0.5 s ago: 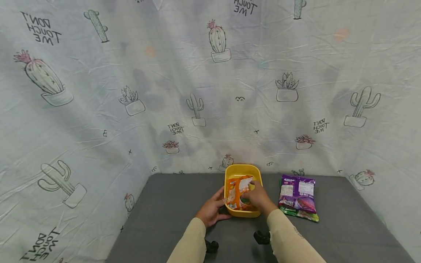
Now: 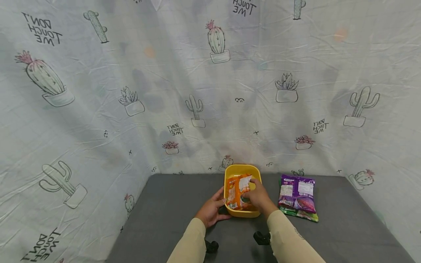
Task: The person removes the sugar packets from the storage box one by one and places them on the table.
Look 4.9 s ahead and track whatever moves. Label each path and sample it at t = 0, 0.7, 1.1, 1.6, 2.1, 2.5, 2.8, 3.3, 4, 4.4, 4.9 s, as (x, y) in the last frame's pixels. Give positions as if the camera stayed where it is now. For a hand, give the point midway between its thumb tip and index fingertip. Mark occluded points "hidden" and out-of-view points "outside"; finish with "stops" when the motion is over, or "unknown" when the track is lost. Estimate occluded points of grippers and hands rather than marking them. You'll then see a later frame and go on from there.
orange packet: (239, 192) (240, 190) (241, 189) (240, 188) (242, 186) (251, 180) (254, 178) (259, 175) (272, 173) (280, 175) (289, 187)
right hand: (246, 189) (247, 186) (247, 186) (247, 185) (251, 183) (259, 179) (263, 177) (269, 174) (282, 172) (291, 174) (300, 186)

